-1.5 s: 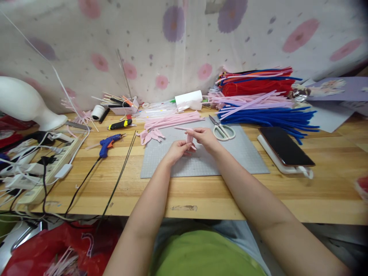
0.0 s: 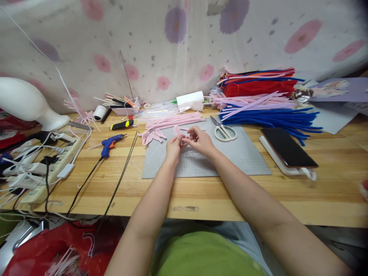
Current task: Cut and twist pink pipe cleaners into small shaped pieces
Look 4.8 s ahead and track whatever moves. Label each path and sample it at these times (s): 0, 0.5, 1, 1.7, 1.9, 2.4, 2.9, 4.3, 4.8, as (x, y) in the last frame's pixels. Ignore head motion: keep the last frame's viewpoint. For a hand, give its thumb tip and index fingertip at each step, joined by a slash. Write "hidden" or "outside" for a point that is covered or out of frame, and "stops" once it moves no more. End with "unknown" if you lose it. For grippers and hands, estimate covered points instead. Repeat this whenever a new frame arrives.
pink pipe cleaner petal: (178, 133) (181, 133) (187, 135) (191, 136) (191, 134) (191, 133) (190, 135) (195, 140) (192, 137)
left hand: (182, 133)/(186, 137) (184, 133)/(187, 138) (190, 136)/(190, 141) (193, 139)/(194, 143) (195, 140)/(196, 143) (195, 139)/(197, 141) (194, 140)/(195, 142) (196, 146)/(196, 150) (194, 142)/(195, 145)
right hand: (184, 139)/(187, 134) (188, 135)/(189, 137) (188, 134)/(189, 138) (190, 132)/(193, 137) (190, 133)/(193, 137) (190, 132)/(194, 136) (189, 132)/(192, 137) (193, 143)/(194, 142) (190, 140)/(190, 136)

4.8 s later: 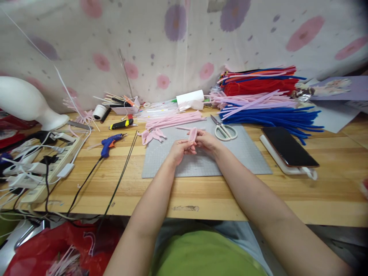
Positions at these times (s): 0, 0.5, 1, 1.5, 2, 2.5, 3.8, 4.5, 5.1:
pink pipe cleaner petal: (193, 136) (187, 133) (185, 131) (187, 137) (188, 140) (189, 136) (182, 131) (192, 133) (192, 132)
left hand: (194, 141)/(195, 144) (191, 137)/(192, 140) (190, 136)/(191, 139) (187, 141)/(188, 144) (188, 140)/(191, 143) (192, 138)/(192, 142) (185, 133)/(189, 137) (194, 137)/(195, 140) (192, 135)/(190, 138)
right hand: (191, 139)/(190, 136) (188, 135)/(189, 136) (190, 134)/(189, 137) (189, 132)/(190, 128) (186, 139)/(187, 141) (188, 138)/(189, 138) (187, 137)/(187, 139) (189, 133)/(193, 138) (189, 132)/(195, 138)

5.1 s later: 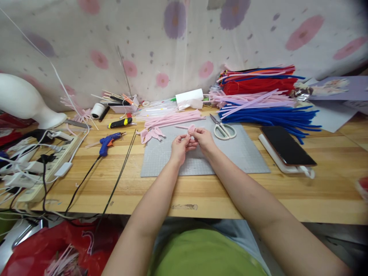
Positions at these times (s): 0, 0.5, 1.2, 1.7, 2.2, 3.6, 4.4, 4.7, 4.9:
pink pipe cleaner petal: (191, 131) (191, 129) (188, 130) (190, 128) (190, 129) (181, 128) (186, 132) (191, 133) (192, 133)
left hand: (191, 134)/(189, 137) (186, 135)/(189, 134) (184, 134)/(185, 134) (186, 133)/(186, 133) (192, 136)/(193, 135) (187, 132)/(187, 131) (191, 134)/(191, 136) (196, 139)/(194, 141) (194, 139)/(194, 141)

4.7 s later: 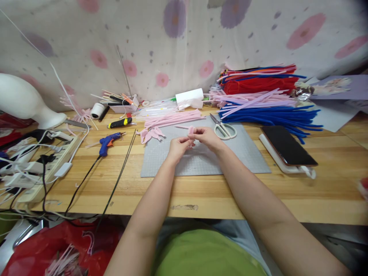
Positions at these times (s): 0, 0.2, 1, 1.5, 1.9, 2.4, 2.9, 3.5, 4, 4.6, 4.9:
right hand: (188, 135)/(192, 138) (187, 134)/(194, 137) (194, 135)/(191, 137) (188, 135)/(195, 137) (187, 132)/(194, 136) (185, 131)/(191, 134) (185, 131)/(192, 137) (191, 131)/(193, 135) (188, 131)/(194, 135) (191, 127)/(192, 136) (189, 133)/(193, 138)

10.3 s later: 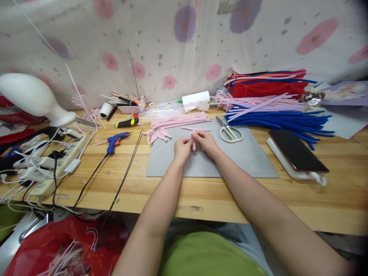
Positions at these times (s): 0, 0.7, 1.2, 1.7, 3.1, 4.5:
left hand: (195, 138)/(194, 143) (189, 137)/(187, 137) (190, 140)/(189, 142) (190, 137)/(190, 139) (193, 138)/(191, 137) (189, 138)/(189, 139)

